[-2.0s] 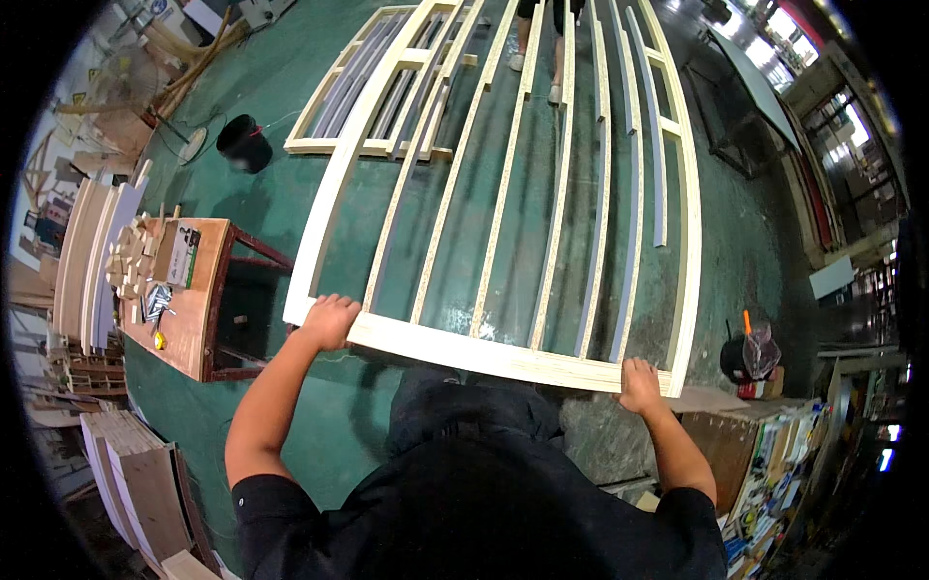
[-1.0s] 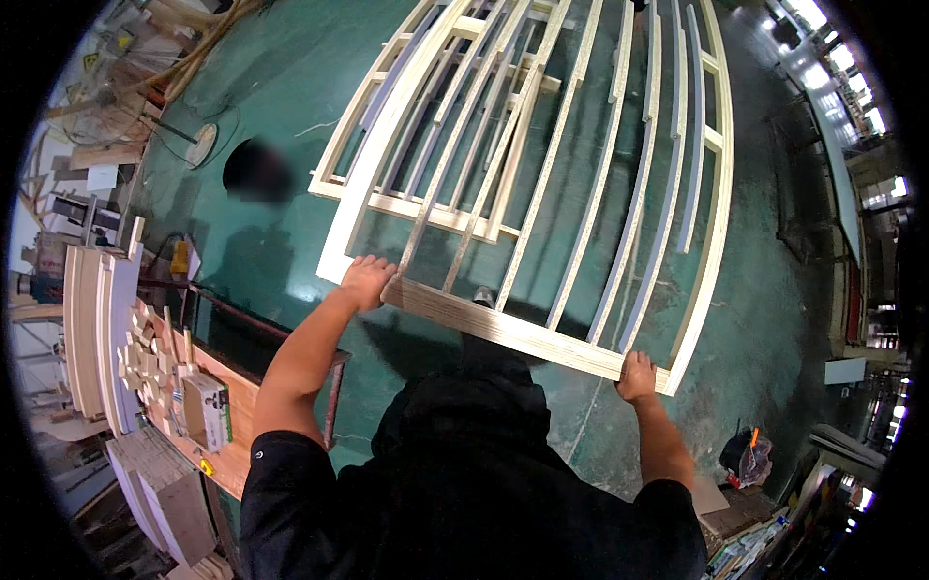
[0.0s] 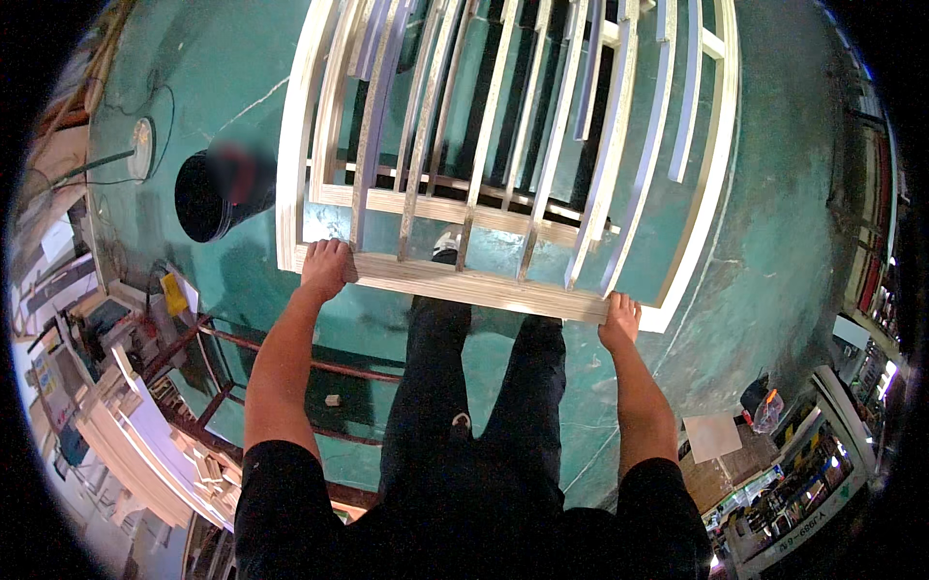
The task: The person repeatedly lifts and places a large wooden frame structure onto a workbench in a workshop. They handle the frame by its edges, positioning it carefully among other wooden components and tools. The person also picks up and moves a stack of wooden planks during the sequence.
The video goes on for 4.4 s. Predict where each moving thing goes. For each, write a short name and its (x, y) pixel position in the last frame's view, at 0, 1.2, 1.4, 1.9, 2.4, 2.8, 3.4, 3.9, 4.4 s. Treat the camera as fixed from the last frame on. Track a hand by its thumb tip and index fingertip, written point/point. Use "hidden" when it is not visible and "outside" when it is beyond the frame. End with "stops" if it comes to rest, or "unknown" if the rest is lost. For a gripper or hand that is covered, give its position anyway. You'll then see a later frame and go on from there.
slatted wooden frame: (501, 130) (430, 160) (432, 166) (447, 169) (432, 182) (430, 181) (439, 187) (469, 197) (452, 195)
left hand: (338, 269)/(343, 252) (308, 236)/(314, 219) (313, 237)/(318, 221) (327, 227)/(315, 200) (298, 188)/(273, 176) (289, 190)/(265, 178) (284, 195)/(272, 178) (271, 192)/(260, 181) (284, 195)/(270, 176)
right hand: (607, 322)/(611, 298) (551, 285)/(554, 262) (549, 285)/(553, 261) (555, 282)/(568, 256) (615, 253)/(640, 252) (606, 248)/(631, 246) (610, 251)/(640, 248) (605, 247)/(642, 246) (606, 246)/(635, 241)

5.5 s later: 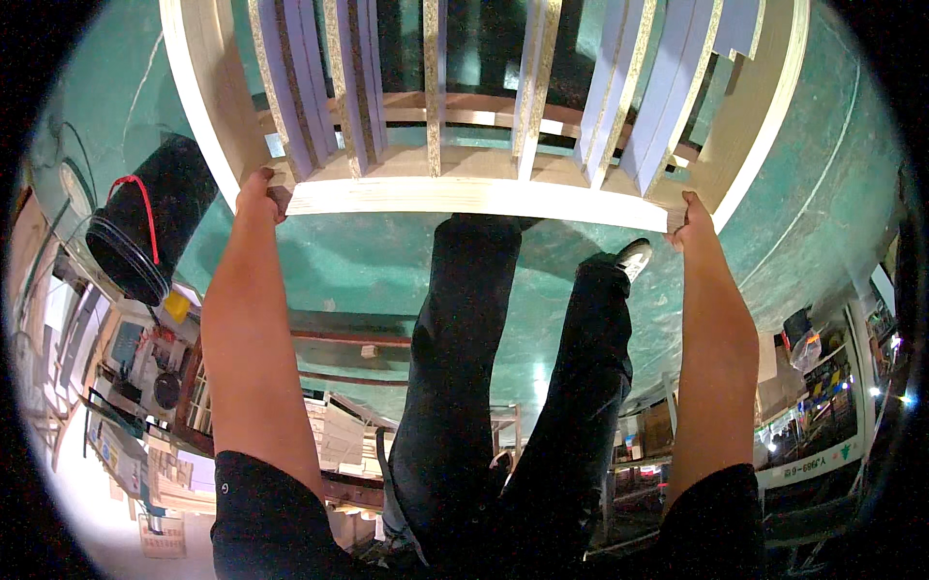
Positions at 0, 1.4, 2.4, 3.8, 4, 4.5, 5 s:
slatted wooden frame: (472, 99) (524, 111) outside hidden hidden hidden hidden
left hand: (270, 169)/(269, 178) (275, 155)/(272, 169) (488, 304)/(479, 295) (669, 429)/(670, 427) (641, 444)/(641, 441) (652, 427)/(655, 421) (597, 460)/(597, 459)
right hand: (684, 188)/(675, 194) (681, 187)/(677, 198) (580, 372)/(586, 352) (561, 431)/(556, 423) (573, 433)/(571, 426) (582, 450)/(579, 448) (568, 444)/(568, 442)

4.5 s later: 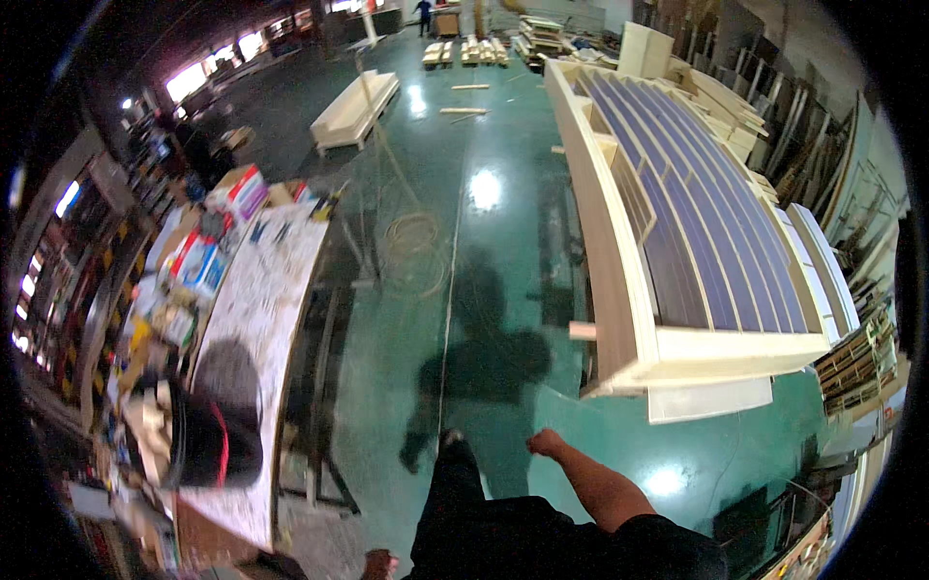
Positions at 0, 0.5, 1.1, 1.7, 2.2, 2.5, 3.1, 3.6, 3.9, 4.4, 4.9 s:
slatted wooden frame: (690, 203) (690, 203) (690, 203) (690, 203) (690, 203) (690, 203) (690, 203) (690, 203) (627, 87) stops
left hand: (395, 547)/(392, 552) (428, 266)/(429, 272) (438, 230)/(437, 236) (465, 125)/(465, 128) (476, 122)/(474, 124) (518, 83)/(518, 85) (584, 96)/(585, 98) (644, 95)/(653, 91) (651, 99)/(657, 102) stops
right hand: (526, 447)/(532, 454) (514, 336)/(515, 340) (520, 200)/(521, 203) (504, 137)/(504, 138) (533, 113)/(534, 115) (568, 111)/(571, 113) (581, 69)/(584, 68) (584, 81)/(585, 80) (578, 80)/(583, 80) stops

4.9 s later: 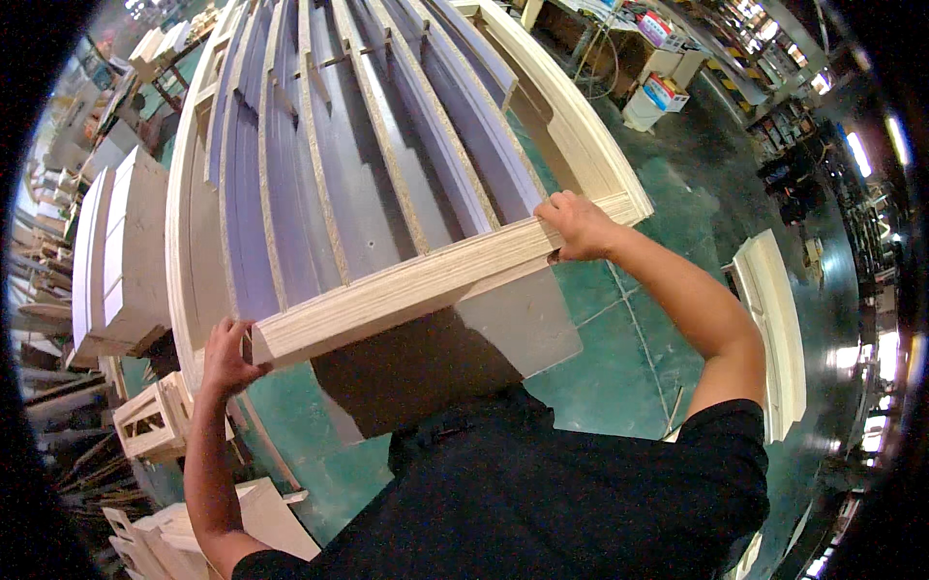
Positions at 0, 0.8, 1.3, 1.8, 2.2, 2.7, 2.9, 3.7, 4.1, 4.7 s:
slatted wooden frame: (370, 159) (361, 151) (427, 101) (472, 90) (471, 60) (468, 35) (463, 26) (452, 10) outside outside
left hand: (264, 368)/(251, 326) (285, 374)/(269, 326) (393, 347)/(370, 289) (479, 291)/(461, 245) (497, 239)/(481, 193) (510, 148)/(494, 116) (501, 108)/(487, 82) (451, 15)/(448, 12) outside outside
right hand: (556, 261)/(541, 215) (607, 256)/(592, 213) (671, 230)/(659, 194) (694, 210)/(684, 178) (684, 180)/(673, 150) (664, 126)/(650, 101) (649, 101)/(635, 79) (593, 35)/(582, 21) (569, 9)/outside outside

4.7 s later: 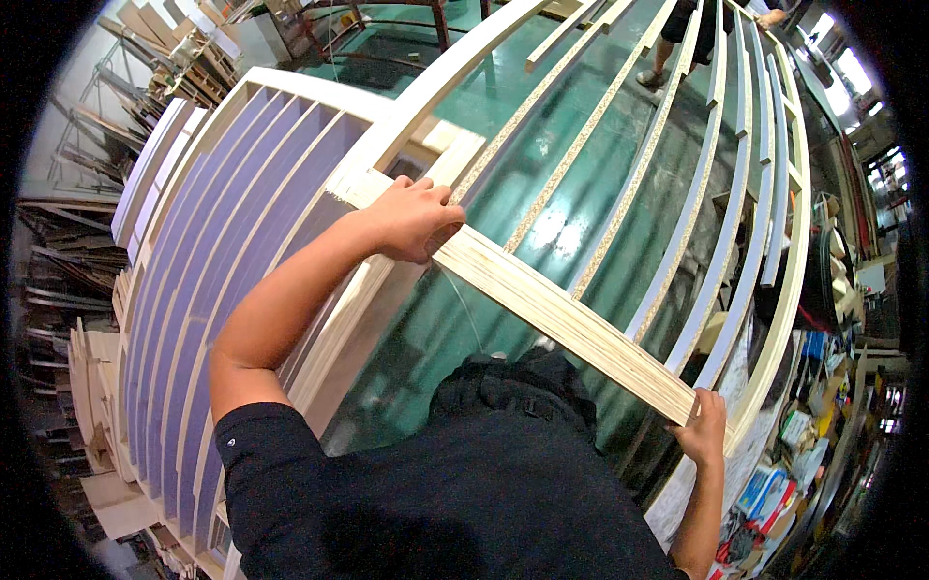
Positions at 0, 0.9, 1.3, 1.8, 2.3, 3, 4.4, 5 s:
slatted wooden frame: (639, 174) (689, 41) (672, 22) (669, 8) outside outside outside (568, 1)
left hand: (430, 250)/(449, 227) (568, 64)/(579, 52) (586, 37)/(595, 30) (594, 15)/(601, 11) outside outside outside outside
right hand: (673, 430)/(696, 397) (732, 207)/(741, 186) (723, 148)/(730, 133) (711, 99)/(717, 89) (686, 52)/(692, 45) (656, 14)/(661, 9) (594, 7)/(599, 5) (591, 21)/(596, 19)

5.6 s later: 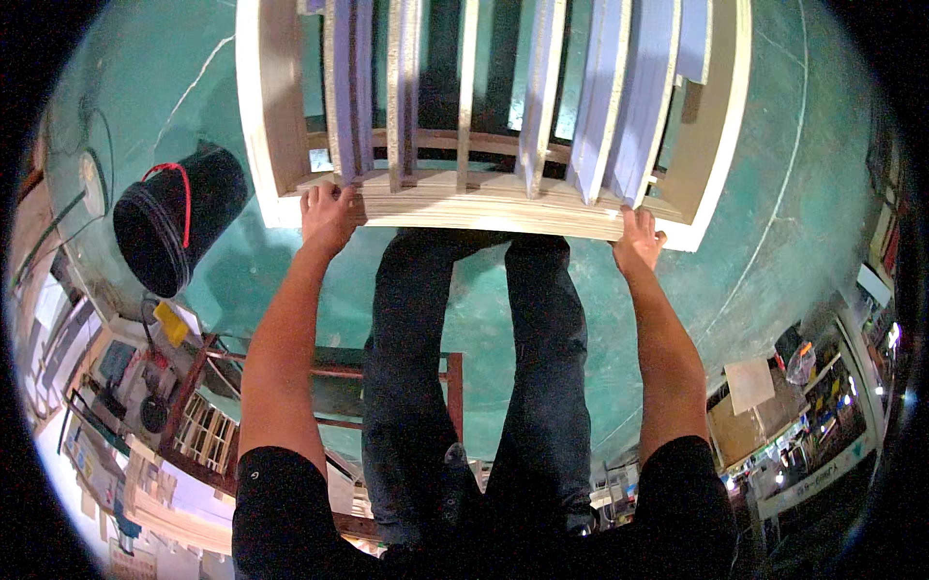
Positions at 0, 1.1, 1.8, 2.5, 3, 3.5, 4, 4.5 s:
slatted wooden frame: (486, 109) (485, 129) (504, 110) (501, 125) (513, 124) (510, 126) (500, 133) (522, 23)
left hand: (352, 217)/(351, 190) (278, 175)/(247, 174) (296, 195)/(297, 213) (305, 194)/(305, 200) (298, 194)/(299, 199) (292, 196)/(283, 207) (287, 196)/(289, 202) (425, 249)/(421, 247)
right hand: (610, 238)/(624, 209) (682, 195)/(712, 195) (662, 208)/(662, 229) (658, 213)/(667, 234) (654, 210)/(671, 241) (649, 203)/(670, 232) (652, 207)/(670, 237) (593, 261)/(608, 248)

